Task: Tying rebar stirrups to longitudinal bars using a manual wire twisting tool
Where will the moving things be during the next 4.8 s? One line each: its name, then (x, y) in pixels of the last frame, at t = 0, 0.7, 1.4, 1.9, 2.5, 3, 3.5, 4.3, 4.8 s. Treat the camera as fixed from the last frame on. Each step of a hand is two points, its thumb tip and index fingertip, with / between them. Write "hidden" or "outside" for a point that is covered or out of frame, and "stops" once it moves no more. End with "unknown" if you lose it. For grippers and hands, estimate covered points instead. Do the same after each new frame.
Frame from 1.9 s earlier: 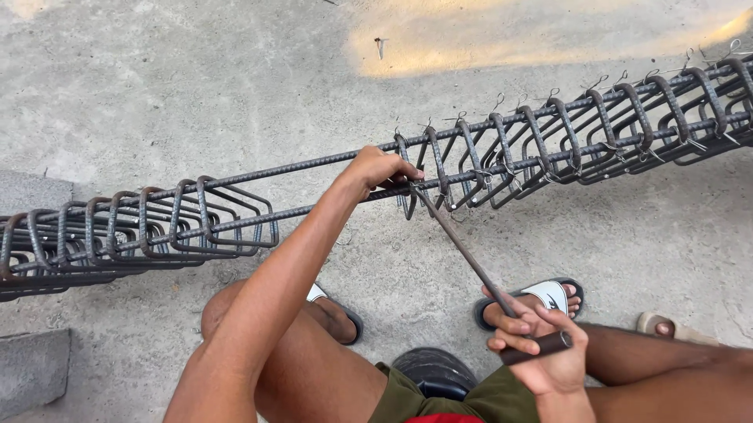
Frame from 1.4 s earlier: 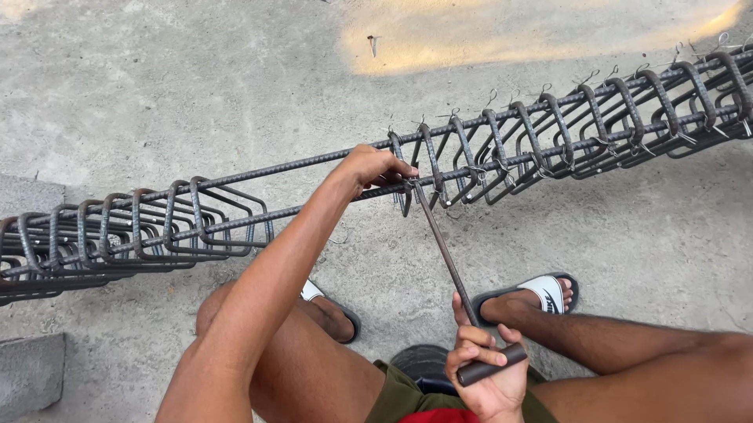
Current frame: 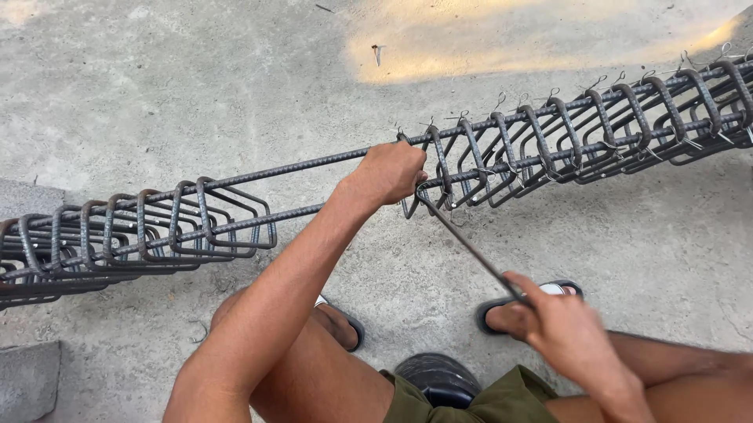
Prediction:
T-handled metal wire twisting hook: (485, 262) (507, 291) (503, 297) (487, 292) (489, 247) (498, 239) (498, 237) (475, 233) (474, 202)
twisted tie wire: (420, 189) hidden hidden hidden (412, 182) (414, 186) (415, 183) (407, 181) hidden
left hand: (424, 179)/(406, 181) (444, 184)/(400, 194) (418, 184)/(399, 188) (422, 180)/(399, 181) (415, 161)/(399, 176) (422, 166)/(405, 177) (423, 169)/(412, 172) (418, 137)/(402, 153) (437, 192)/(430, 155)
right hand: (518, 312)/(512, 274) (553, 299)/(551, 297) (507, 316)/(555, 336) (543, 303)/(527, 283) (537, 273)/(543, 265) (545, 270)/(552, 256) (542, 270)/(552, 261) (513, 272)/(520, 271) (477, 260)/(470, 258)

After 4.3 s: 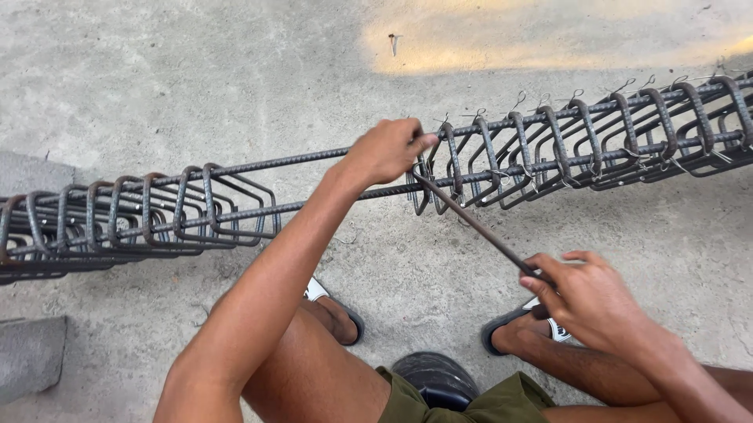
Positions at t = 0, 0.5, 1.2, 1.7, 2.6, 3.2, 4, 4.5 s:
T-handled metal wire twisting hook: (488, 237) (489, 205) (421, 216) (433, 205) (488, 207) (486, 214) (481, 201) (452, 210)
twisted tie wire: (421, 181) hidden hidden (448, 196) stops
left hand: (435, 136)/(417, 151) (452, 193)/(446, 155) (405, 113)/(397, 115) (388, 138)/(381, 145) (319, 263)/(319, 260) (325, 260)/(326, 261) (323, 266)/(326, 267) (332, 262)/(328, 264)
right hand: (525, 279)/(533, 278) (489, 265)/(482, 262) (427, 259)/(423, 259) (436, 246)/(431, 249) (478, 260)/(472, 259) (476, 266)/(471, 267) (476, 248)/(465, 246) (454, 252)/(445, 252)

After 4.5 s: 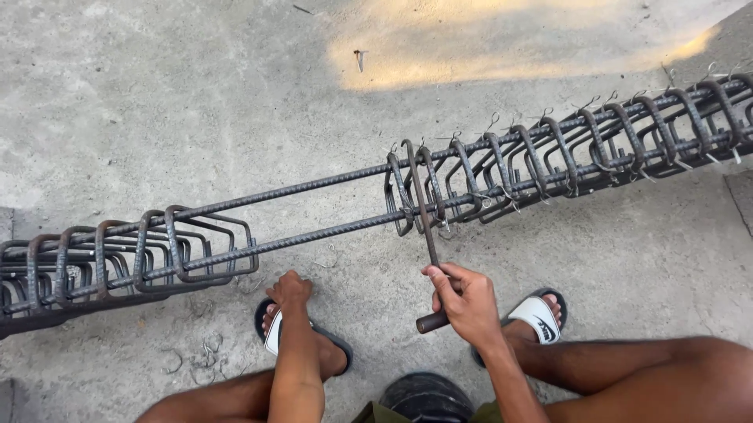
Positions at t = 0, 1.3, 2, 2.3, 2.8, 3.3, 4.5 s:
T-handled metal wire twisting hook: (427, 233) (608, 210) (599, 220) (573, 224) (574, 229) (582, 233) (571, 236)
rectangular rebar stirrup: (214, 243) (247, 242) (251, 254) (287, 251) (411, 229) (399, 236) (412, 240)
left hand: (305, 285)/(300, 287) (266, 224)/(250, 235) (215, 245)/(211, 248) (281, 226)/(291, 241) (396, 206)/(399, 218) (396, 201)/(399, 215) (400, 198)/(404, 214)
right hand: (432, 277)/(423, 276) (597, 264)/(580, 256) (601, 273)/(602, 259) (581, 274)/(581, 260) (588, 278)/(591, 264) (595, 282)/(598, 269) (589, 285)/(593, 269)

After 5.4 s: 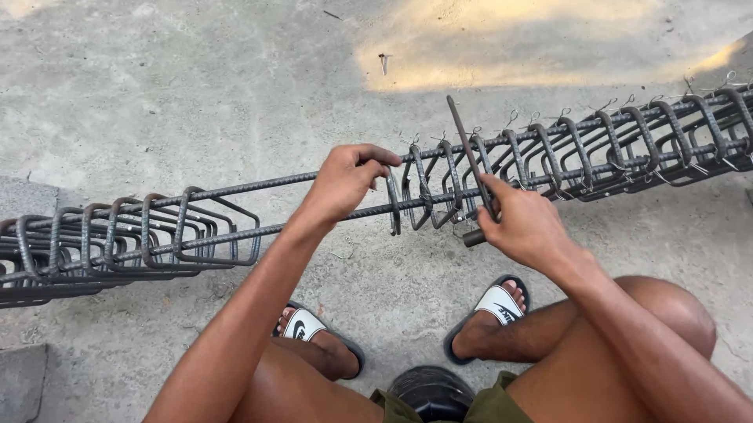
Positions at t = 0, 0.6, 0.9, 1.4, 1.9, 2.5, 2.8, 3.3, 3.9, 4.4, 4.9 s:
thin folded tie wire: (410, 199) (441, 193) (451, 195) (463, 202) (457, 209) (445, 228) (449, 232) (459, 263) (462, 261) (462, 267) (462, 229)
left hand: (378, 171)/(398, 162) (432, 194)/(439, 177) (442, 195)/(441, 180) (466, 197)/(461, 229) (460, 202)/(451, 231) (431, 240)/(422, 269) (434, 234)/(421, 260) (452, 260)/(430, 277) (448, 256)/(428, 279) (452, 271)/(438, 291) (458, 234)/(440, 250)
right hand: (480, 215)/(479, 182) (451, 218)/(445, 192) (459, 204)/(452, 199) (463, 213)/(458, 211) (463, 219)/(468, 225) (476, 237)/(461, 241) (464, 241)/(454, 254) (463, 260)/(476, 302) (469, 265)/(497, 295) (469, 267)/(487, 300) (469, 228)/(493, 254)

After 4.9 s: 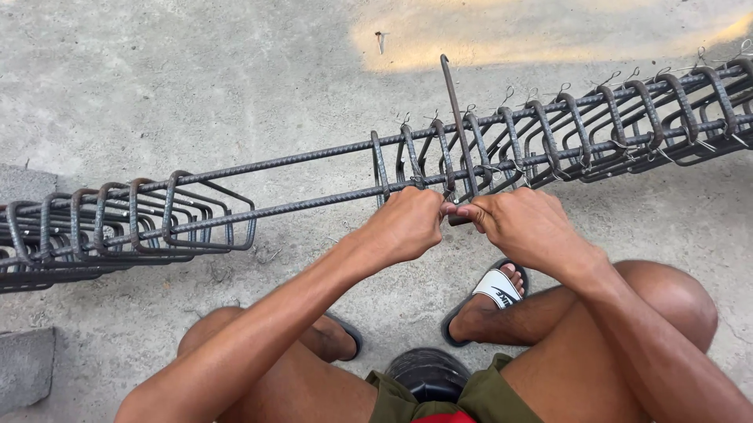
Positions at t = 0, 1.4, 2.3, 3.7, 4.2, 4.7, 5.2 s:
T-handled metal wire twisting hook: (462, 136) (462, 136) (456, 136) (346, 224) (359, 198) (362, 194) (359, 190)
thin folded tie wire: (456, 209) (433, 250) (455, 201) (323, 105) (327, 107) (331, 110) (333, 112)
left hand: (452, 214)/(434, 232) (425, 245)/(395, 264) (412, 211)/(415, 218) (291, 121)/(289, 156) (296, 121)/(294, 160) (299, 123)/(300, 157) (301, 126)/(299, 160)
right hand: (464, 208)/(489, 235) (445, 261)/(451, 255) (468, 198)/(479, 156) (386, 285)/(387, 246) (387, 254)/(387, 220) (394, 250)/(393, 217) (386, 249)/(388, 215)

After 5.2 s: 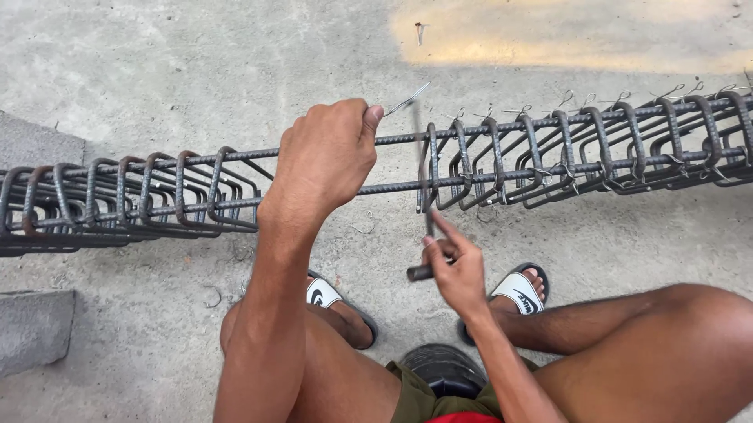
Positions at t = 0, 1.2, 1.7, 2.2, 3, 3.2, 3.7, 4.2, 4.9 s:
T-handled metal wire twisting hook: (425, 184) (442, 174) (450, 171) (405, 188) (414, 177) (423, 174) (445, 171) (428, 181) (526, 156)
thin folded tie wire: (402, 103) (403, 112) (406, 113) (400, 115) (403, 114) (404, 115) (408, 113) (403, 117) (409, 120)
left hand: (370, 115)/(360, 149) (374, 118)/(362, 155) (372, 118)/(361, 155) (370, 119)/(361, 157) (374, 122)/(362, 156) (373, 122)/(363, 158) (374, 122)/(362, 156) (373, 124)/(362, 158) (381, 127)/(364, 159)
right hand: (425, 245)/(429, 211) (450, 225)/(449, 194) (455, 226)/(457, 193) (407, 244)/(410, 211) (415, 233)/(420, 202) (421, 230)/(425, 200) (442, 224)/(448, 191) (428, 241)/(433, 207) (517, 217)/(526, 184)

